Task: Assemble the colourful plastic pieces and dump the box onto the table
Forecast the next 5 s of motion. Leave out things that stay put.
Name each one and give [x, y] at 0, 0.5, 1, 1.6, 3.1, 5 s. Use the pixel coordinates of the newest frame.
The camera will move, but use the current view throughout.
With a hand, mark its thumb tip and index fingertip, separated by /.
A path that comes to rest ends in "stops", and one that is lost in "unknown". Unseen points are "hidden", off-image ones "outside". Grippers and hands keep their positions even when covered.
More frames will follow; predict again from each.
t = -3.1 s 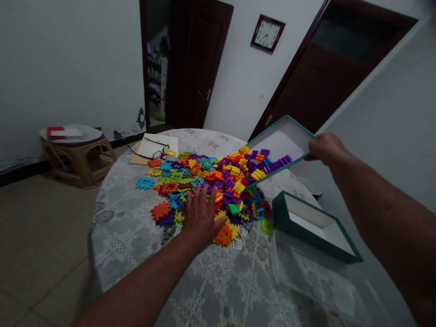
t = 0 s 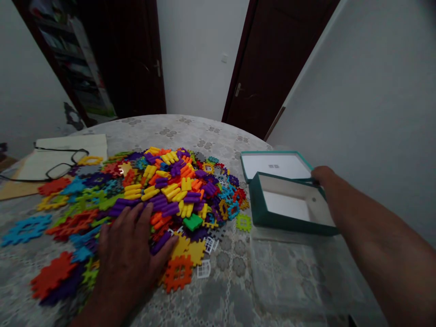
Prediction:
deep dark green box: [293, 205] [293, 205] [293, 205] [284, 203] [305, 210] hidden

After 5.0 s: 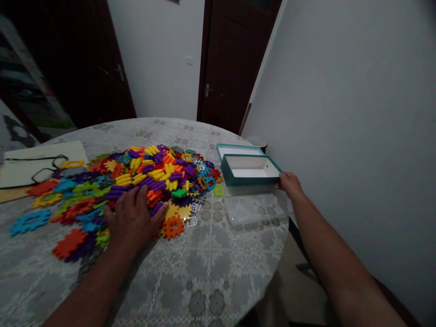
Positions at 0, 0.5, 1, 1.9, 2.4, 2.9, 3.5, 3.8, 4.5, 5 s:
bunch of colourful ribbed blocks: [154, 173] [154, 173] [154, 173] [158, 172] [162, 176] [171, 176] [166, 178] [163, 180] [153, 182] [155, 180]
pile of colourful flat gear pieces: [112, 193] [112, 193] [112, 193] [124, 193] [133, 199] [136, 192] [138, 200] [132, 202] [120, 207] [121, 202]
left hand: [163, 203]/[147, 185] [163, 203]/[145, 187] [163, 205]/[145, 187] [159, 194]/[149, 181] [149, 173]/[134, 167] [177, 171]/[172, 164] [134, 171]/[134, 169] [124, 184]/[123, 179] [102, 265]/[83, 231] [147, 225]/[124, 210]

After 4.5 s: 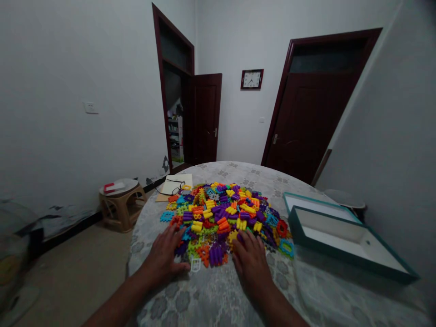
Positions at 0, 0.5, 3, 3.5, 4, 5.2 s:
bunch of colourful ribbed blocks: [228, 211] [232, 210] [219, 205] stops
pile of colourful flat gear pieces: [210, 223] [215, 218] [204, 212] stops
left hand: [186, 263]/[184, 231] [217, 247]/[207, 226] unknown
right hand: [239, 254]/[232, 242] [246, 251]/[240, 240] [226, 301]/[222, 301] [225, 302]/[222, 300] [238, 263]/[232, 249] [258, 227]/[259, 235]

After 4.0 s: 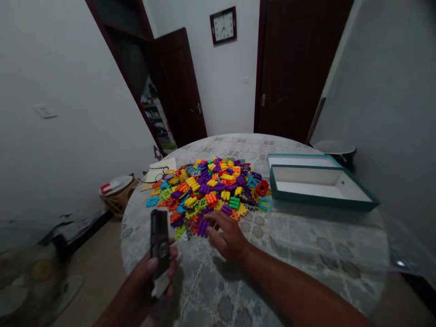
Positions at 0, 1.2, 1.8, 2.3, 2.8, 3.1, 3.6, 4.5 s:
black smartphone: hidden [221, 202] [220, 200] [217, 195] stops
right hand: [207, 230]/[202, 220] [230, 195]/[233, 201] [228, 194]/[229, 196] [226, 205]/[223, 200] [214, 218]/[211, 220] [227, 203]/[222, 190] [222, 208]/[216, 199] [213, 213]/[207, 208]

